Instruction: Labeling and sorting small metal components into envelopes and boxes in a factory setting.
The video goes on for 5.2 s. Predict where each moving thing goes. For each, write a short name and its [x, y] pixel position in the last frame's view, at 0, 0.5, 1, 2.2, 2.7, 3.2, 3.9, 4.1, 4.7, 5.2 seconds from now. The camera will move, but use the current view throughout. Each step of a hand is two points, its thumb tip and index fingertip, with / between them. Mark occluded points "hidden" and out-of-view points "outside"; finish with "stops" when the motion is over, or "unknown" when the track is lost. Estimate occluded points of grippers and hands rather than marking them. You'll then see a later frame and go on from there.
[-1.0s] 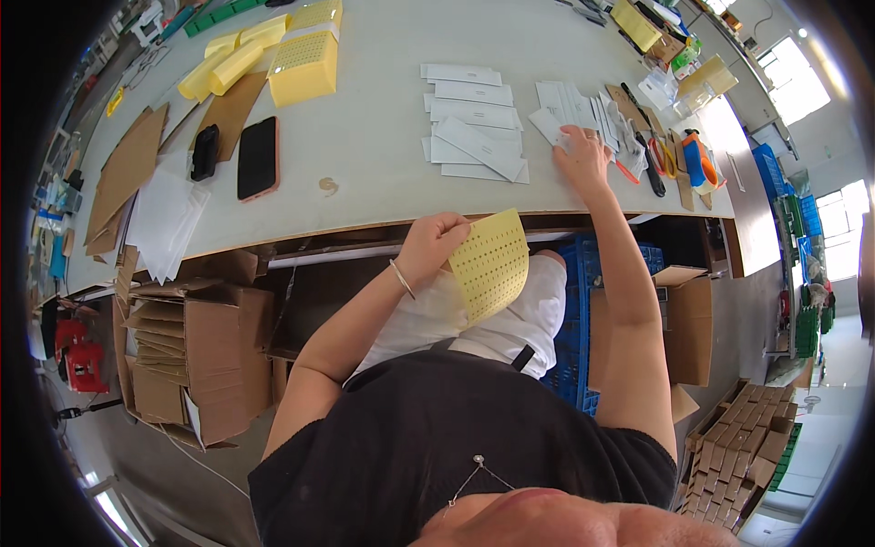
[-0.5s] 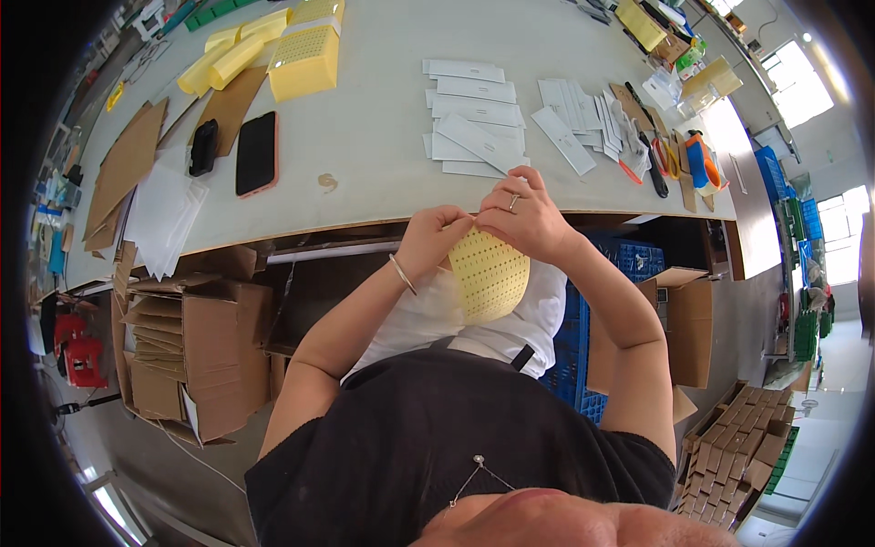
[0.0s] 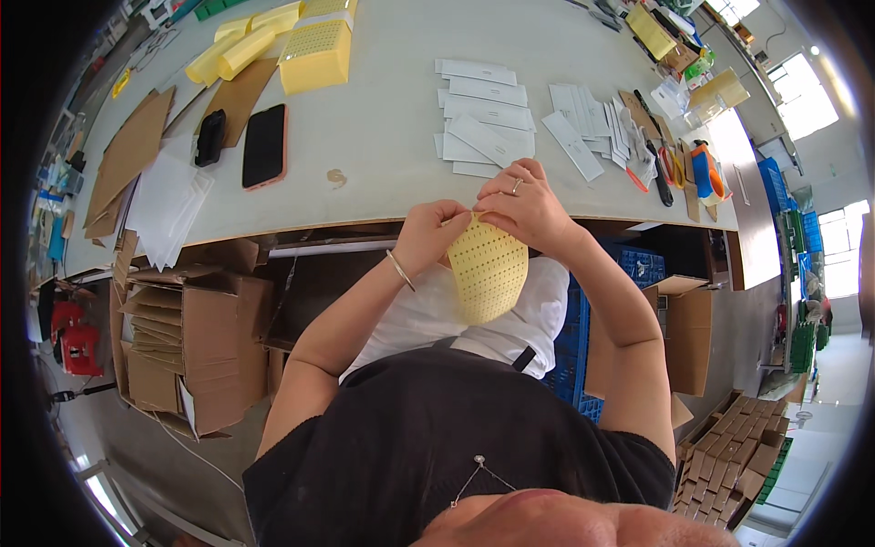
yellow sticker sheet: [488, 271] [500, 262] [501, 265] [501, 261] [501, 264] [498, 266] [501, 258] [502, 262] [506, 264] [511, 265]
small white envelope: [488, 142] [488, 142] [489, 141] [585, 153] [585, 153] hidden hidden hidden hidden hidden
small white envelope: hidden hidden hidden [483, 140] [509, 138] [573, 145] [573, 145] [573, 145] hidden hidden
small white envelope: hidden hidden hidden hidden [486, 145] [486, 145] [481, 137] [486, 135] [572, 144] [572, 144]
left hand: [467, 215]/[468, 219] [475, 220]/[476, 225] [482, 230]/[481, 236] [474, 221]/[475, 232] [478, 227]/[479, 234] [478, 223]/[480, 233] [471, 218]/[473, 230] [473, 221]/[473, 232] [480, 220]/[482, 232] [477, 215]/[482, 227]
right hand: [487, 217]/[487, 209] [505, 147]/[508, 149] [504, 162]/[508, 130] [499, 148]/[501, 147] [526, 158]/[531, 126] [500, 222]/[496, 213] [496, 145]/[499, 131] [497, 152]/[502, 120] [513, 217]/[511, 204] [507, 206]/[508, 204]

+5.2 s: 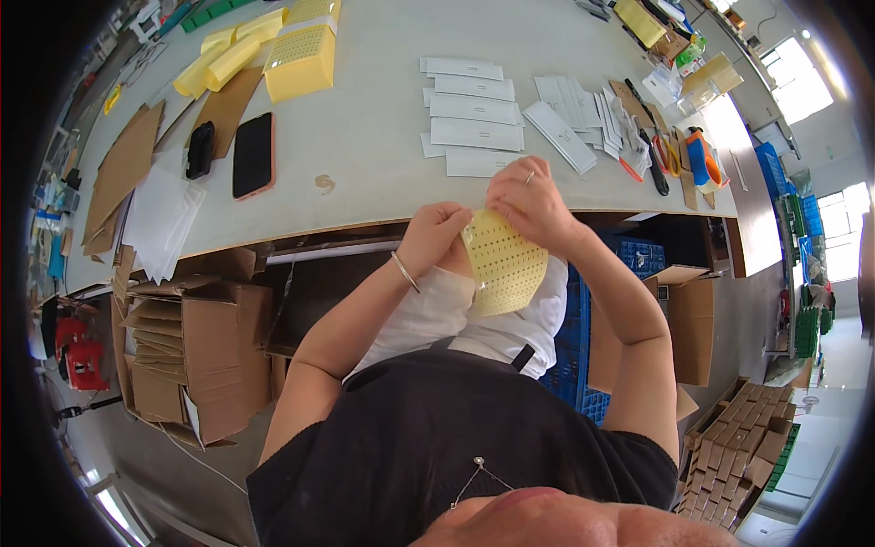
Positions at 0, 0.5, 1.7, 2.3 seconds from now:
yellow sticker sheet: [505, 263] [499, 271] [496, 251] [510, 245]
small white envelope: [477, 134] [475, 134] [566, 132] [566, 132]
left hand: [468, 213]/[474, 225] [468, 224]/[469, 235] [482, 179]/[482, 198] [489, 191]/[482, 208]
right hand: [497, 203]/[498, 201] [502, 159]/[505, 146] [495, 189]/[494, 179] [485, 135]/[486, 131]

